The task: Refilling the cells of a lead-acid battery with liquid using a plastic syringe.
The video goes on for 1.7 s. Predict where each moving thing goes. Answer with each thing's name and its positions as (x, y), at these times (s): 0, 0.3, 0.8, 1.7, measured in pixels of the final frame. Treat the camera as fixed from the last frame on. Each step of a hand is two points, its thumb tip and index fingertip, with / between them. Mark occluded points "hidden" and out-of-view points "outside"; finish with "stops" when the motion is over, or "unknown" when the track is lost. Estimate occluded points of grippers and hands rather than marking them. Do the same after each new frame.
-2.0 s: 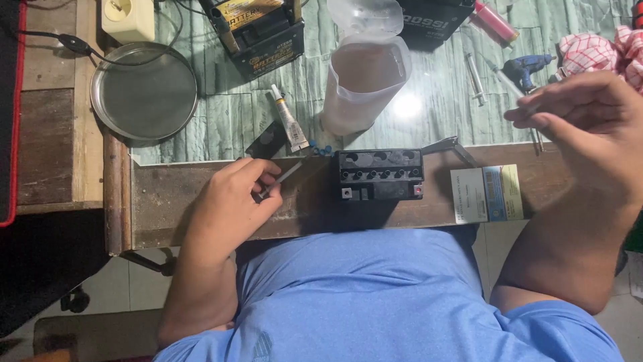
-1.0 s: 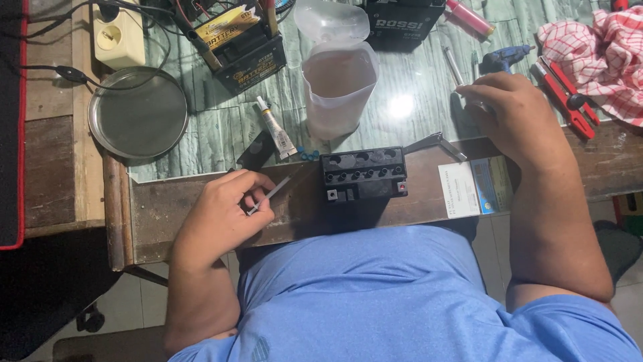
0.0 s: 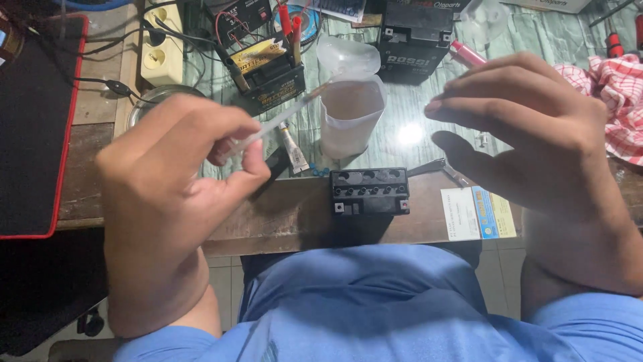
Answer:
thin plastic syringe with brownish tip: (275, 122) (346, 69) (358, 47) (373, 40)
left hand: (241, 126)/(252, 135) (344, 72)/(337, 59) (372, 53)/(375, 19) (368, 63)/(354, 29)
right hand: (427, 127)/(431, 114) (370, 59)/(367, 30) (360, 82)/(364, 36) (375, 60)/(394, 13)

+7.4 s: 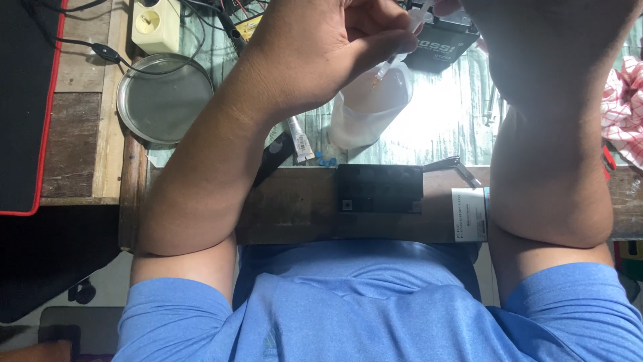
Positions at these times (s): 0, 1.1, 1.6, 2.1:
left hand: (411, 46)/(402, 23) (415, 11)/(424, 14) (410, 3)/(431, 22) outside/(345, 33)

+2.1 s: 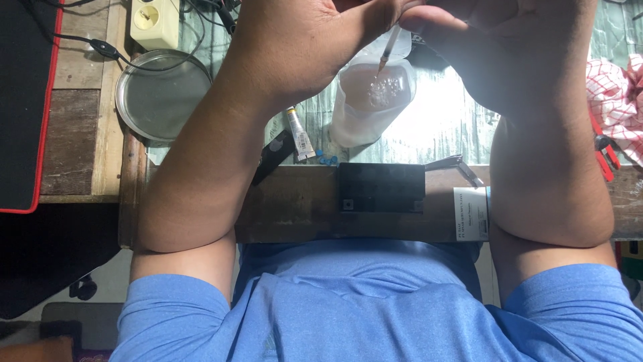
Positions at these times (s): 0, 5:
thin plastic syringe with brownish tip: (393, 38) (425, 25)
left hand: outside/(345, 28) (423, 43)/(419, 7)
right hand: (407, 15)/outside outside

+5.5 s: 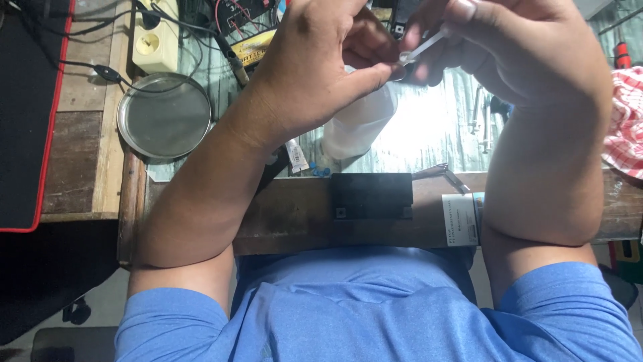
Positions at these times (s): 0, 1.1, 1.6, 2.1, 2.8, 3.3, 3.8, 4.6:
thin plastic syringe with brownish tip: (404, 60) (402, 65) (416, 56) (526, 121) (482, 191) (468, 195) (464, 194) (454, 188)
left hand: (396, 69)/(389, 39) (393, 80)/outside (385, 76)/(360, 40) (354, 225)/(338, 214) (348, 231)/(327, 164) (353, 232)/(332, 158) stops
right hand: (456, 10)/(433, 28) (452, 19)/(408, 19) outside (633, 95)/(564, 91) (559, 182)/(515, 158) (538, 191)/(499, 146) (526, 191)/(500, 135) (507, 180)/(498, 173)

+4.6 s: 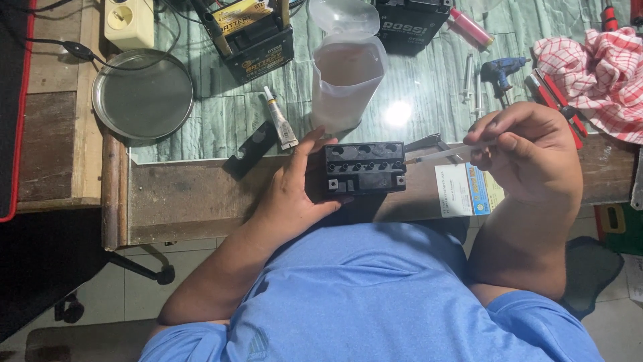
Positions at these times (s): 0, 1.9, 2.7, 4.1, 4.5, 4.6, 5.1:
thin plastic syringe with brownish tip: (449, 153) (380, 2) (376, 2) (380, 8) (373, 16) (372, 15) outside
left hand: (347, 206)/(321, 129) (390, 10)/outside (387, 4)/outside (386, 14)/(364, 3) (385, 6)/outside (384, 4)/outside (373, 8)/outside
right hand: (502, 141)/(494, 134) outside unknown

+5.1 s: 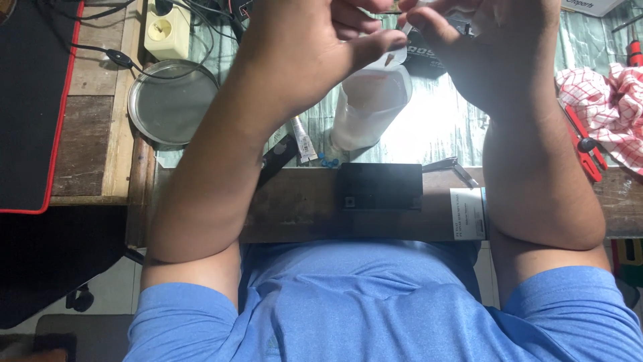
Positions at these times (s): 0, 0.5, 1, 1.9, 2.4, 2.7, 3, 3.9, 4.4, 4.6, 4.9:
thin plastic syringe with brownish tip: (399, 30) (436, 39) (497, 140) (465, 170) (463, 174) (463, 177) stops
left hand: (402, 45)/(386, 13) (382, 152)/(344, 129) (357, 217)/(350, 157) (354, 226)/(351, 157) stops
right hand: (411, 12)/outside (450, 18)/outside (518, 123)/(591, 88) (462, 169)/(537, 154) (461, 172)/(534, 157) (461, 170)/(535, 164) (461, 171)/(538, 164) (463, 176)/(536, 169) (470, 176)/(520, 173) (475, 174)/(511, 175) (474, 173)/(502, 175)

